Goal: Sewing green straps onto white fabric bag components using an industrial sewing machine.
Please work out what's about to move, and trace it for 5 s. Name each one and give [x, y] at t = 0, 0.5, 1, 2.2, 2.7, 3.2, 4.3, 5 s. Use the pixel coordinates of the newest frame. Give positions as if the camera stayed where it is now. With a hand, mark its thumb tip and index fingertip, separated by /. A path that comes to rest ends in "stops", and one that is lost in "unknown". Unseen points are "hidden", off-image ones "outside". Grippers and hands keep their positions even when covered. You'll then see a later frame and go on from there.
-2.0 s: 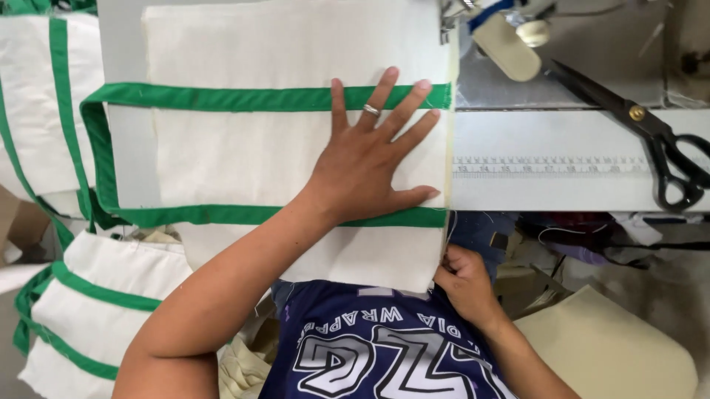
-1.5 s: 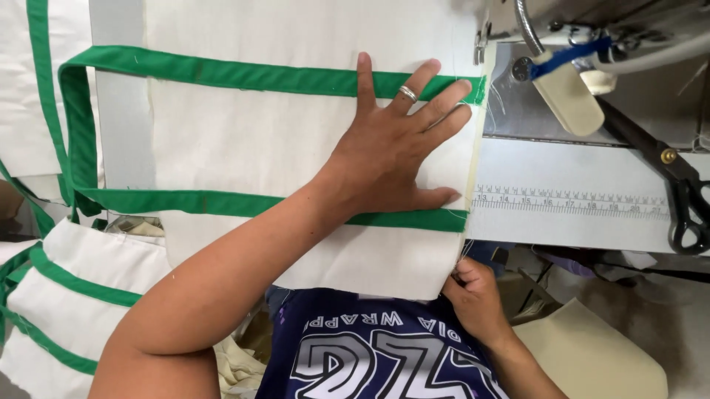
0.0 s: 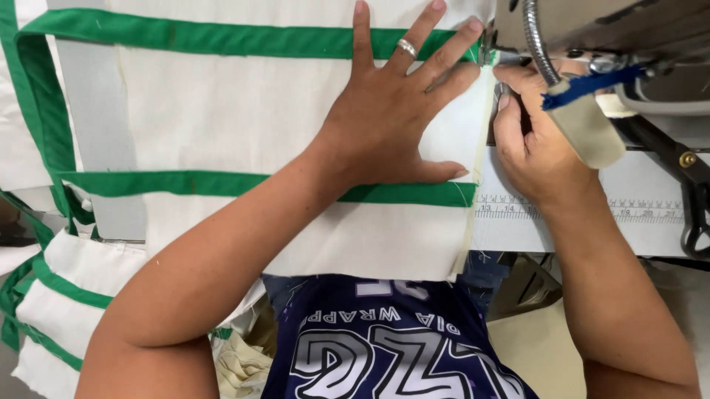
white bag panel with green strap: [305, 105] [304, 104] [299, 105] [294, 26] [296, 1] [294, 2] outside outside
left hand: [460, 175]/[478, 71] [433, 190]/[432, 154] [436, 216]/[436, 199] [442, 167]/[461, 73] [445, 145]/[471, 38] [449, 140]/[467, 41] [231, 7]/outside [273, 106]/[251, 18]
right hand: [518, 94]/[500, 69] [482, 205]/[488, 217] [550, 255]/[558, 232] [467, 146]/[492, 64] [475, 120]/[501, 48] [513, 112]/[521, 75] [480, 171]/[493, 118] [477, 174]/[478, 149]

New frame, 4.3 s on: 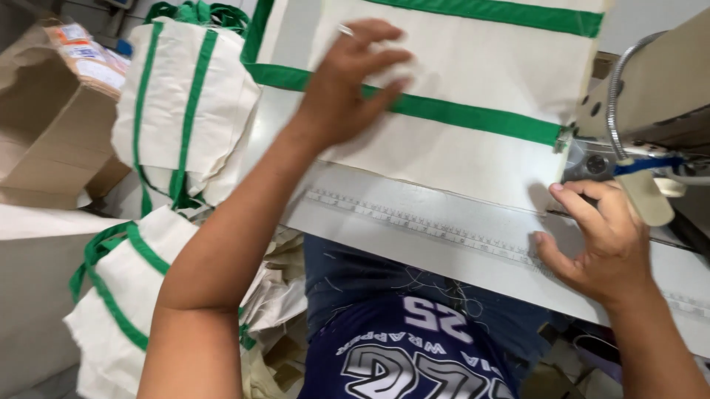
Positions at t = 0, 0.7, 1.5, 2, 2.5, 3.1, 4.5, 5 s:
white bag panel with green strap: [444, 64] [442, 60] [457, 37] [450, 27] [384, 114] [396, 197] [424, 115] [420, 126]
left hand: [405, 79]/[410, 64] [393, 144]/[398, 88] [387, 104]/[396, 45] [392, 85]/[396, 28] [390, 201]/[377, 159] [478, 274]/[490, 258] [504, 203]/[537, 148] [507, 264]/[528, 214]
right hand: [537, 228]/[554, 188] [535, 227]/[539, 208] [544, 208]/[546, 175] [539, 204]/[556, 165] [544, 210]/[552, 183] [499, 298]/[501, 269] [542, 227]/[534, 202] [518, 298]/[514, 278]

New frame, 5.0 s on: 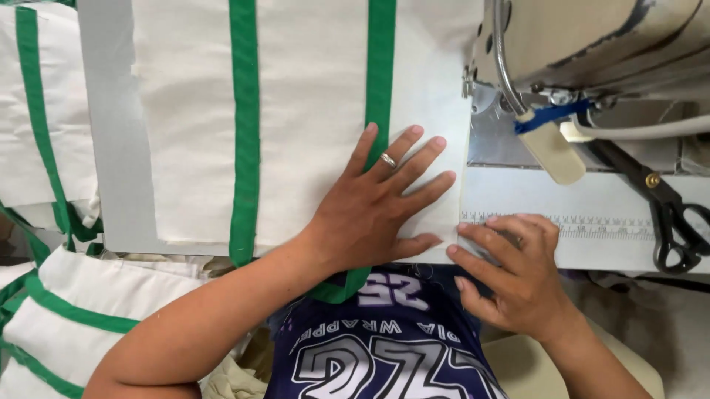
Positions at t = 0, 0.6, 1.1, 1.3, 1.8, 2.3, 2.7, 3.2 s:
white bag panel with green strap: [308, 94] [309, 54] [310, 31] [306, 21] outside outside outside outside
left hand: [442, 237]/[452, 178] [440, 198]/[457, 130] [447, 158]/[458, 74] [447, 142]/[462, 51] [429, 136]/[451, 125] [424, 136]/[453, 111] [426, 112]/[456, 93] [344, 239]/[331, 175]
right hand: [459, 270]/[452, 250] [465, 232]/[455, 203] [464, 195]/[463, 156] [463, 179]/[465, 142] [466, 173]/[469, 128] [464, 169]/[470, 115] [459, 163]/[475, 98] [461, 167]/[485, 120]

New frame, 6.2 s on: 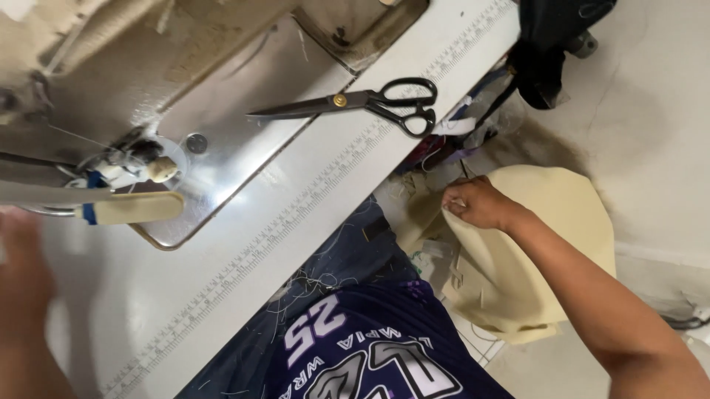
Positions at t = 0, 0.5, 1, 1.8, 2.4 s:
beige lining sheet: [527, 244] [278, 386] [86, 370] outside outside
left hand: [12, 209]/[26, 211] outside outside outside outside
right hand: [448, 206]/[445, 208] outside outside outside [156, 273]/[145, 260]

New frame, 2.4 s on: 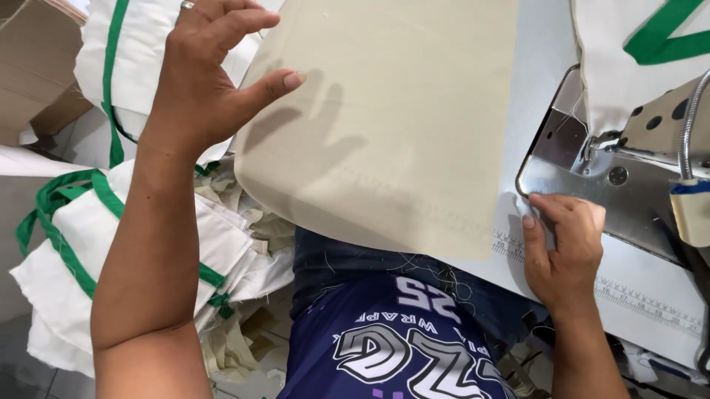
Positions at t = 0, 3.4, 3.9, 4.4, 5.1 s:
white bag panel with green strap: [139, 55] [139, 55] [142, 30] [140, 29] outside
left hand: [303, 77]/[274, 22] outside [206, 104]/[203, 110] [132, 55]/[131, 72] outside

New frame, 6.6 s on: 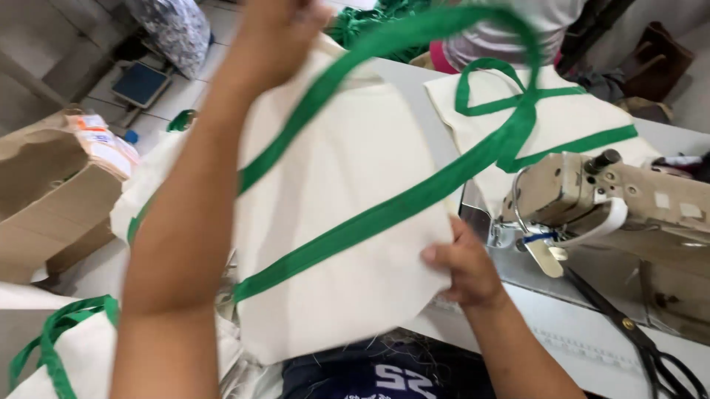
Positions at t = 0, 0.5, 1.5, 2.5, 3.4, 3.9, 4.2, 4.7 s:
white bag panel with green strap: [338, 205] [347, 203] [348, 190] [344, 186] [347, 183] [340, 187] [345, 206] [337, 216]
left hand: [320, 14]/[314, 15] [385, 110]/[395, 97] [381, 102]/[387, 95] [382, 99]/[388, 97] [383, 101]/[388, 97] [383, 104]/[395, 99] [386, 118]/[385, 91] [265, 173]/[271, 166]
right hand: [421, 255]/[405, 223] [447, 238]/[457, 211] [448, 244]/[459, 233] [448, 241]/[459, 232] [442, 240]/[456, 232] [443, 253]/[453, 241] [455, 263]/[470, 250] [449, 266]/[469, 250]

